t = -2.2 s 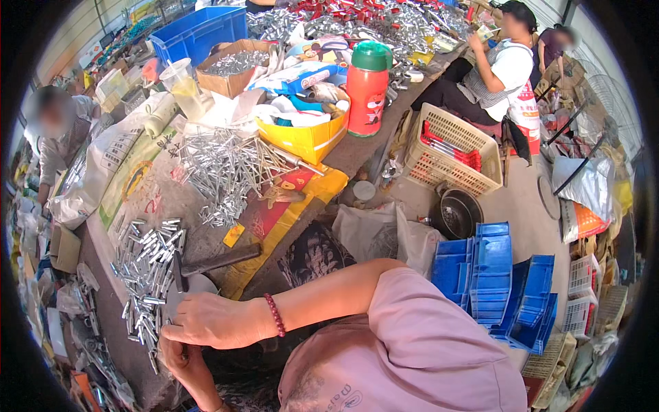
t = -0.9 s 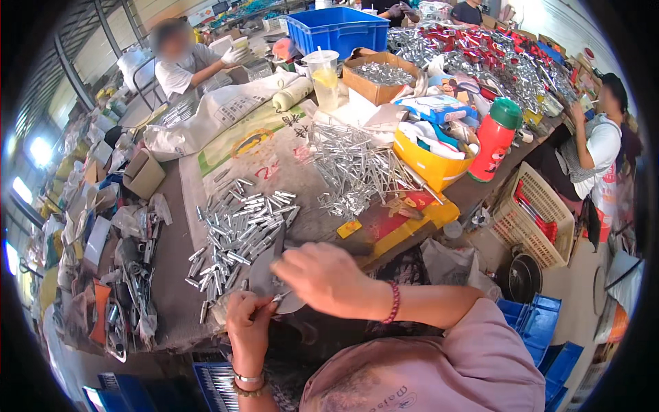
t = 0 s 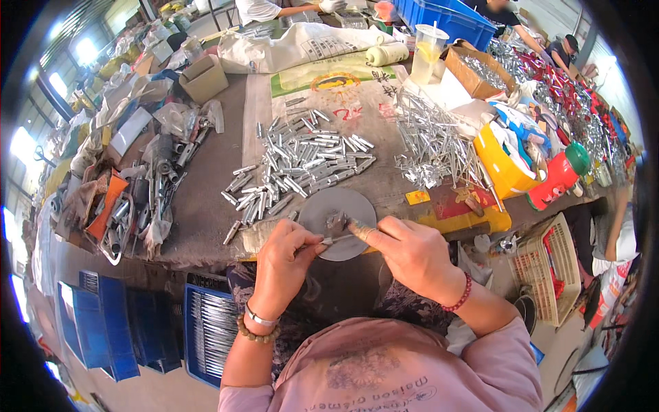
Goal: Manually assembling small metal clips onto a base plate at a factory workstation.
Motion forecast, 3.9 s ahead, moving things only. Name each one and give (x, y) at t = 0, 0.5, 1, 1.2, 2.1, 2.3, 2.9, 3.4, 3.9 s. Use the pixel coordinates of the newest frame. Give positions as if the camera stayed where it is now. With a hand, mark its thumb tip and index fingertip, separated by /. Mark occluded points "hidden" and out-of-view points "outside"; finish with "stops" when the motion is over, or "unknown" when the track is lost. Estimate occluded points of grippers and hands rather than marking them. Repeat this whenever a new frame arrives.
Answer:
small hammer with dark handle: (345, 224) (373, 204) stops
silver metal handle with thin rod: (331, 241) (329, 244) (331, 253) (320, 259) (205, 319) (204, 318) hidden hidden hidden
silver cylindrical metal handle: hidden hidden hidden hidden hidden hidden (231, 227) (290, 241) (324, 234)
left hand: (319, 247)/(315, 240) (318, 250)/(317, 238) (318, 259)/(300, 232) (318, 264)/(300, 237) (206, 318)/(200, 318) (203, 319)/(195, 321) (227, 237)/(223, 228) (283, 245)/(281, 241) (320, 240)/(317, 234)
right hand: (380, 244)/(353, 229) (373, 258)/(371, 245) (348, 294)/(347, 282) (340, 303)/(339, 289) (377, 235)/(371, 218) (377, 235)/(372, 218) (357, 262)/(353, 249) (455, 181)/(453, 176) (394, 222)/(390, 216)

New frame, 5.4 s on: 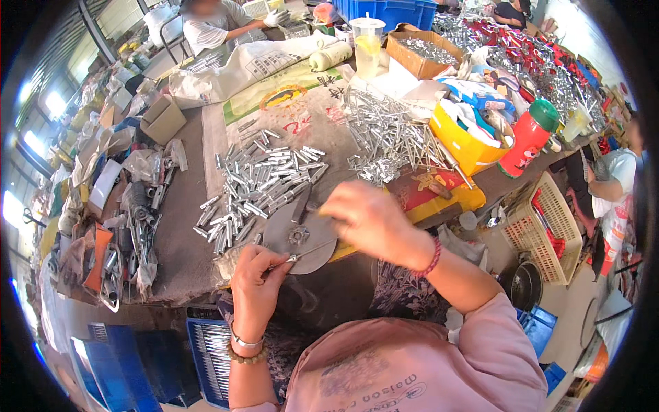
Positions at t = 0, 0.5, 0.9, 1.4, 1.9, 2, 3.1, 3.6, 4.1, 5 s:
small hammer with dark handle: (312, 207) (312, 207) (312, 207) (312, 207) (312, 207) (312, 207) (302, 231) (330, 211) stops
silver cylindrical metal handle: (289, 260) (292, 257) (293, 260) (295, 256) hidden hidden (295, 256) (291, 262) (290, 266) (214, 356)
thin silver metal rod: (314, 248) (316, 247) (318, 249) hidden hidden hidden (314, 247) (318, 267) (311, 290) hidden
left hand: (287, 266)/(282, 261) (289, 264)/(283, 260) (290, 267)/(285, 261) (291, 263)/(287, 258) (287, 263)/(284, 258) (289, 265)/(285, 259) (291, 264)/(286, 256) (288, 265)/(284, 250) (293, 279)/(273, 257) (215, 353)/(208, 354)
right hand: (333, 226)/(331, 221) (367, 180)/(369, 176) (336, 215)/(334, 209) (301, 245)/(276, 218) (291, 266)/(267, 241) (294, 266)/(270, 244) (338, 246)/(313, 235) (340, 273)/(341, 264) (324, 311)/(320, 299) (338, 240)/(335, 216)

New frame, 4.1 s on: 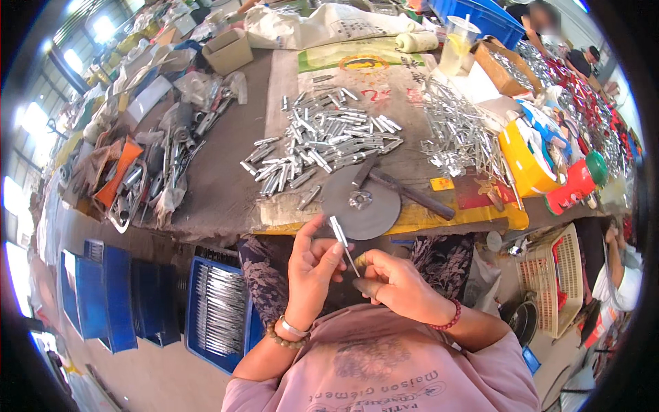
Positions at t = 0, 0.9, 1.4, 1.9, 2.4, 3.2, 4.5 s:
silver cylindrical metal handle: (338, 230) (209, 300) hidden hidden hidden hidden hidden
silver cylindrical metal handle: hidden hidden hidden (306, 192) (343, 211) (342, 215) (345, 220)
left hand: (338, 244)/(320, 216) (211, 299)/(203, 297) (191, 262)/(187, 259) (299, 202)/(299, 191) (331, 217)/(335, 208) (339, 222)/(335, 213) (335, 230)/(339, 217)
right hand: (358, 286)/(357, 272) (396, 218)/(396, 194) (385, 227)/(380, 210) (424, 236)/(427, 224) (496, 182)/(497, 177) (387, 225)/(390, 218) (384, 220)/(390, 220)

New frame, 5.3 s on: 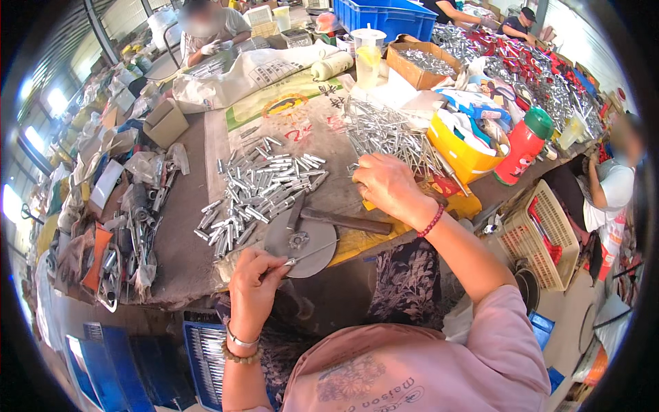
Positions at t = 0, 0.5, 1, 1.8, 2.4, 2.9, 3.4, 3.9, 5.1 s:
small hammer with dark handle: (335, 218) (335, 218) (335, 218) (335, 218) (307, 254) (307, 251) (314, 244) (324, 237) (338, 218)
silver cylindrical metal handle: (288, 263) (292, 261) (284, 261) (271, 261) (287, 259) (290, 263) stops
thin silver metal rod: (315, 250) hidden hidden (294, 250) hidden hidden (307, 251) (309, 248) (318, 281)
left hand: (285, 269)/(281, 262) (285, 268)/(283, 260) (280, 270)/(275, 265) (266, 265)/(264, 261) (285, 266)/(282, 260) (286, 268)/(282, 260) (287, 268)/(280, 260) (286, 268)/(280, 264) (286, 277)/(276, 259)
right hand: (363, 186)/(364, 183) (303, 256)/(301, 250) (295, 270)/(296, 265) (327, 231)/(325, 222) (352, 261)/(321, 249) (349, 261)/(320, 249) (350, 257)/(320, 241) (353, 253)/(324, 237) (333, 295)/(332, 283)

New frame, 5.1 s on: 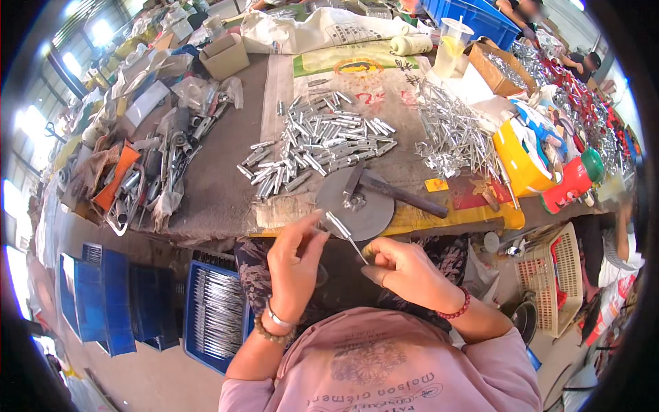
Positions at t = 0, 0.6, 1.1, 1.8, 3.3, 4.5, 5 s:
silver cylindrical metal handle: (338, 224) (272, 248) (206, 311) hidden hidden hidden hidden
thin silver metal rod: (358, 251) (298, 281) hidden hidden hidden hidden hidden
left hand: (326, 239)/(321, 217) (277, 260)/(259, 243) (210, 309)/(201, 308) (187, 233)/(174, 214) (247, 172)/(240, 154) (221, 176)/(213, 167) (251, 174)/(244, 156)
right hand: (369, 270)/(372, 257) (354, 291)/(345, 265) (358, 288)/(351, 270) (427, 248)/(428, 241) (459, 215)/(465, 212) (436, 216)/(438, 211) (441, 216)/(449, 209)

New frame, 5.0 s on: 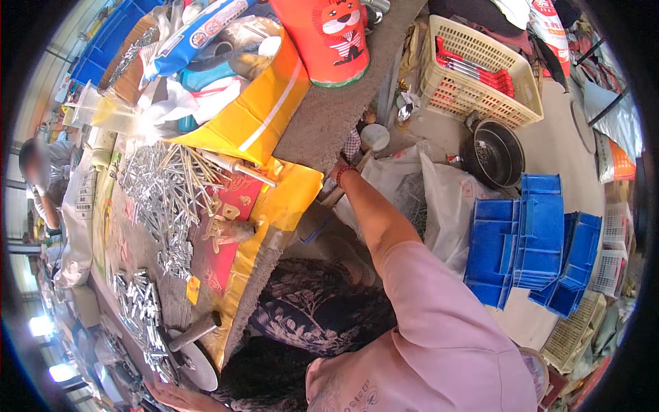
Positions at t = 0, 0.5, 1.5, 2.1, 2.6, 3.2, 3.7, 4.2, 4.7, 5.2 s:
silver cylindrical metal handle: hidden hidden hidden hidden hidden hidden hidden (167, 376) (202, 376) (207, 370)
thin silver metal rod: hidden hidden hidden hidden hidden hidden hidden (191, 360) (202, 369) (204, 370)
left hand: (162, 386)/(149, 384) (161, 390)/(151, 389) (162, 363)/(149, 354) (172, 381)/(152, 382) (177, 380)/(154, 388) (180, 392)/(157, 395) (186, 397)/(178, 396) (174, 379)/(168, 380) (208, 379)/(197, 377) (210, 375)/(198, 372)
right hand: (312, 165)/(311, 151) (308, 170)/(307, 168) (329, 164)/(326, 150) (298, 274)/(295, 275) (189, 180)/(189, 175) (214, 177)/(214, 174) (220, 156)/(198, 134) (207, 354)/(191, 355) (214, 359)/(204, 364) (212, 359)/(203, 365)

